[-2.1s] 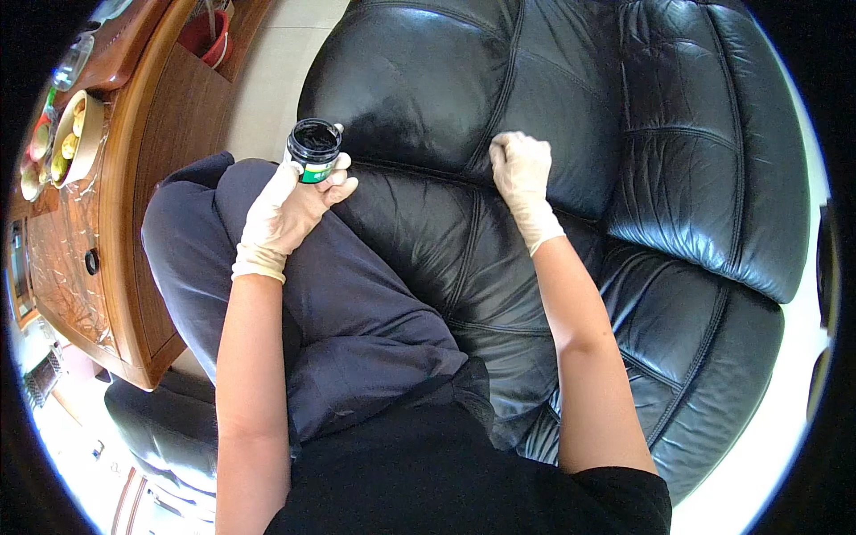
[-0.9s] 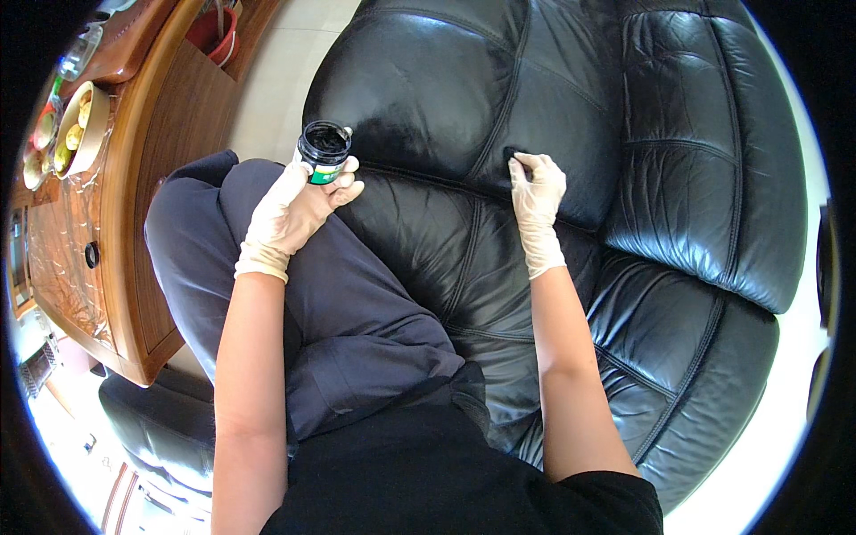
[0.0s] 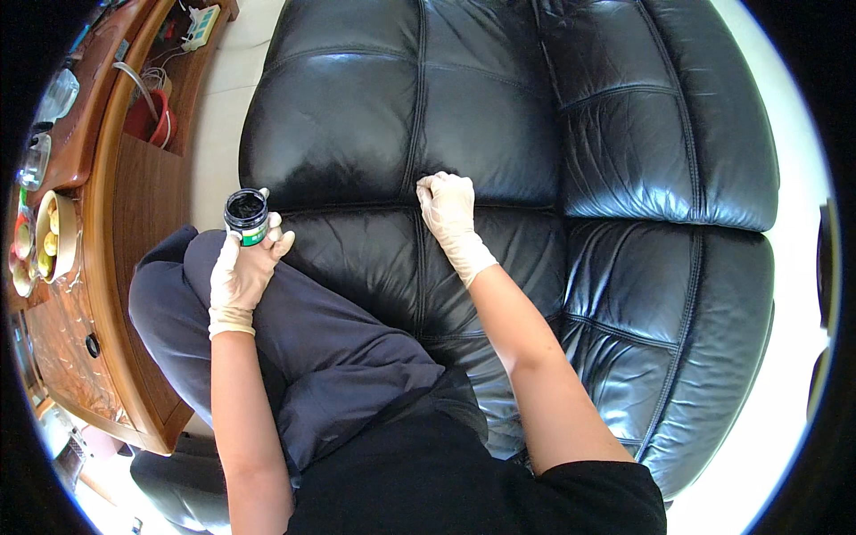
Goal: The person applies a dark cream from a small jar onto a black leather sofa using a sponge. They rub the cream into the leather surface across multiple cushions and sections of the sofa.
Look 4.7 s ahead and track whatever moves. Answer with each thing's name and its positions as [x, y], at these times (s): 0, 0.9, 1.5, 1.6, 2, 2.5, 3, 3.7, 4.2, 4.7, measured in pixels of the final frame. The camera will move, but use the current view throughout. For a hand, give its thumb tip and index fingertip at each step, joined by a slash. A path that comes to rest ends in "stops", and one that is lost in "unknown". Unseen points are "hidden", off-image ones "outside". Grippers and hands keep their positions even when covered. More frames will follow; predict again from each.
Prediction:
small black sponge: hidden [438, 139] [427, 152] [427, 153] [428, 154] [399, 108] [397, 116] [393, 103] [390, 106] hidden
right hand: [420, 184]/[421, 184] [433, 148]/[434, 148] [428, 156]/[432, 153] [429, 145]/[432, 142] [429, 152]/[432, 147] [403, 110]/[408, 102] [399, 121]/[401, 114] [392, 106]/[395, 102] [390, 109]/[394, 104] [387, 112]/[391, 107]

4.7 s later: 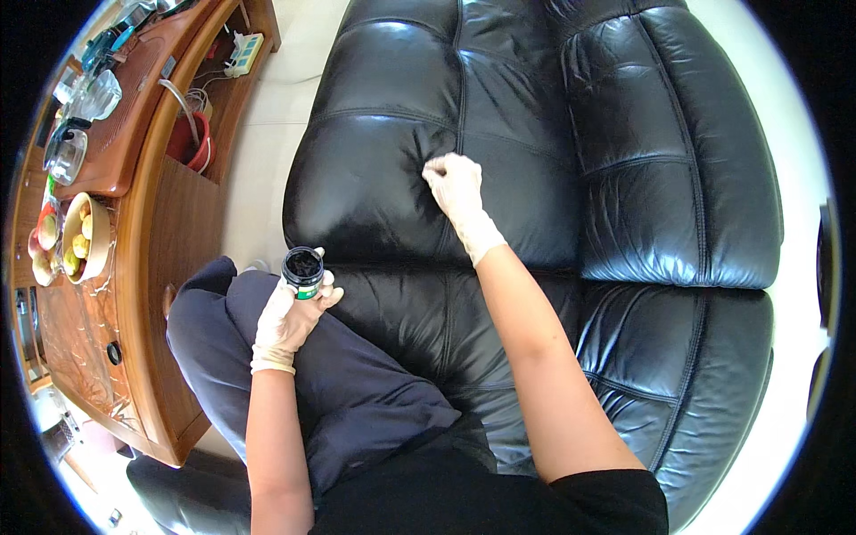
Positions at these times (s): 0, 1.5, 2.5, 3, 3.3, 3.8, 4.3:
small jar of dark cream with green label: [304, 272] [306, 268] [285, 183] [278, 214] [133, 227] [164, 60] [247, 61]
small black sponge: hidden hidden [419, 200] [389, 216] [358, 253] [416, 292] [427, 201]
left hand: [283, 286]/[318, 250] [286, 282]/[319, 250] [258, 192]/[303, 179] [251, 208]/[306, 215] [110, 208]/[175, 234] [150, 36]/[203, 77] [243, 31]/[256, 91]
right hand: [426, 173]/[430, 168] [416, 186]/[419, 182] [425, 204]/[431, 194] [391, 223]/[399, 216] [361, 262]/[376, 258] [411, 296]/[422, 297] [422, 204]/[429, 207]

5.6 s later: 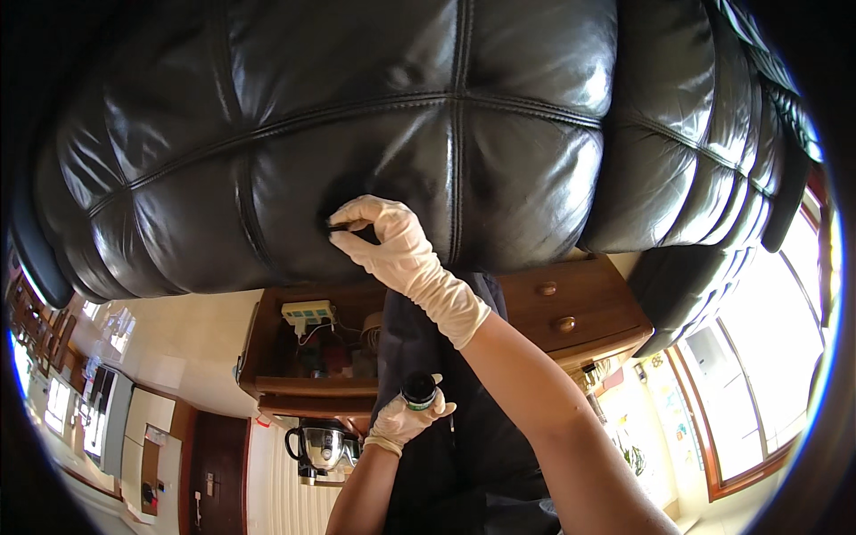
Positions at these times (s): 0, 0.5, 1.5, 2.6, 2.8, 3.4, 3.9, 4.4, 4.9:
small jar of dark cream with green label: [419, 391] [422, 385] [423, 383] stops
small black sponge: [329, 225] [444, 208] [436, 174] [420, 47] [407, 73] [416, 70] [415, 51] [418, 85] [426, 77]
left hand: [396, 400]/[438, 376] [401, 394]/[442, 374] [399, 391]/[443, 369] stops
right hand: [334, 241]/[332, 225] [443, 221]/[446, 199] [444, 157]/[447, 150] [429, 51]/[431, 45] [420, 67]/[422, 61] [429, 72]/[429, 63] [422, 63]/[423, 54] [427, 106]/[424, 95] [439, 79]/[440, 69]

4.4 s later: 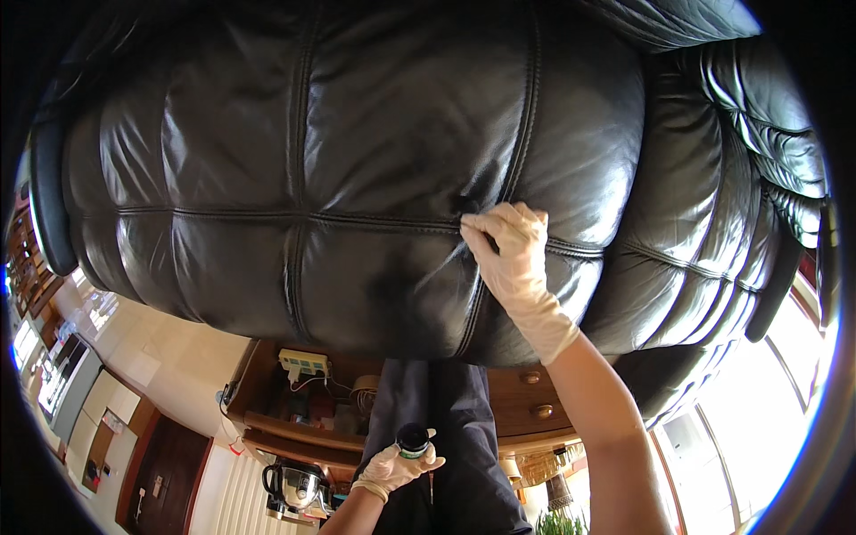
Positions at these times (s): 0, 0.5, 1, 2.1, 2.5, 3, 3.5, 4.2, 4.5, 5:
small jar of dark cream with green label: [412, 441] [412, 443] [412, 444] [412, 443] [413, 443] [413, 444] [414, 442] [419, 415] [413, 415] [421, 404]
small black sponge: [465, 209] [472, 199] [483, 219] [494, 203] [493, 174] [481, 173] [464, 201] [471, 206] [468, 339] [445, 396]
left hand: [391, 445]/[433, 432] [391, 446]/[434, 434] [388, 448]/[434, 435] [388, 446]/[434, 435] [389, 447]/[435, 435] [390, 447]/[437, 434] [390, 448]/[436, 434] [396, 432]/[443, 396] [399, 446]/[438, 379] [409, 427]/[443, 383]
right hand: [468, 227]/[469, 220] [482, 204]/[485, 194] [484, 223]/[494, 201] [491, 219]/[496, 203] [495, 192]/[503, 176] [480, 189]/[484, 179] [472, 197]/[475, 191] [479, 202]/[481, 196] [476, 357]/[479, 343] [474, 407]/[453, 396]

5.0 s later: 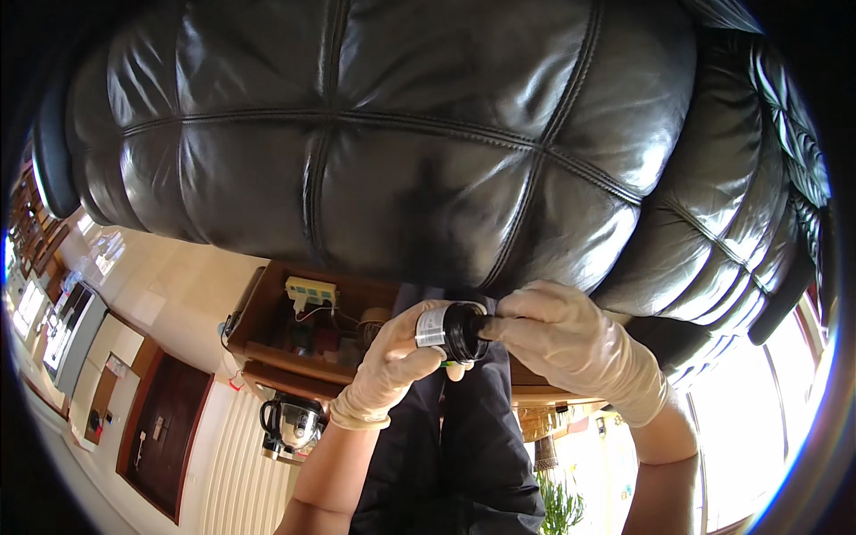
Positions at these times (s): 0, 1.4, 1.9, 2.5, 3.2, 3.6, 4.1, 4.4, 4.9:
small jar of dark cream with green label: [452, 332] [445, 375] [445, 375] [447, 371] [447, 372] [443, 369] [439, 367] [430, 362] [425, 364]
small black sponge: [477, 325] [527, 93] [500, 129] [502, 62] [537, 75] [538, 75] [551, 137] [556, 175] [560, 233]
left hand: [442, 355]/[473, 312] [432, 377]/[457, 377] [431, 374]/[459, 371] [433, 372]/[461, 370] [433, 371]/[459, 370] [429, 370]/[454, 366] [425, 366]/[451, 363] [415, 355]/[442, 358] [408, 358]/[435, 359]
right hand: [507, 341]/[488, 325] [538, 102]/[537, 90] [508, 132]/[507, 120] [510, 67]/[508, 56] [546, 80]/[547, 72] [543, 81]/[548, 84] [521, 135]/[516, 130] [507, 126]/[502, 116] [562, 239]/[568, 231]

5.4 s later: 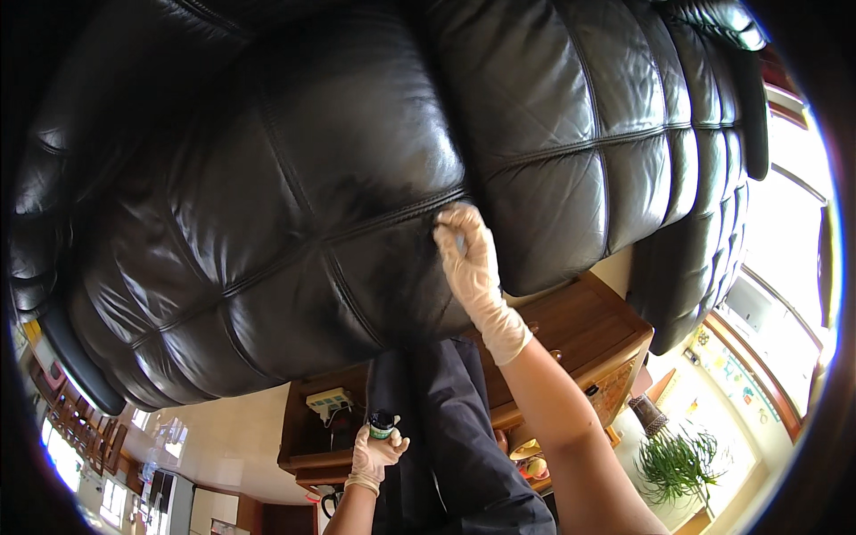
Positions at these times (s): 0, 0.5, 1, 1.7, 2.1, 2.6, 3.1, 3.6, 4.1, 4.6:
small black sponge: [439, 221] [438, 93] [389, 163] [434, 229] [469, 186] [460, 154] [425, 146] [391, 186] [410, 155] [373, 192]
left hand: [363, 425]/[395, 419] [362, 427]/[397, 420] [365, 429]/[399, 420] [365, 427]/[399, 419] [360, 429]/[398, 421] [349, 427]/[383, 424] [345, 425]/[380, 423] [351, 426]/[389, 425] [353, 429]/[394, 425] [365, 430]/[399, 423]
right hand: [436, 231]/[439, 220] [443, 99]/[448, 90] [392, 171]/[388, 158] [438, 235]/[436, 222] [474, 191]/[477, 182] [461, 160]/[466, 156] [428, 157]/[430, 150] [398, 192]/[397, 185] [415, 162]/[416, 156] [381, 204]/[377, 201]

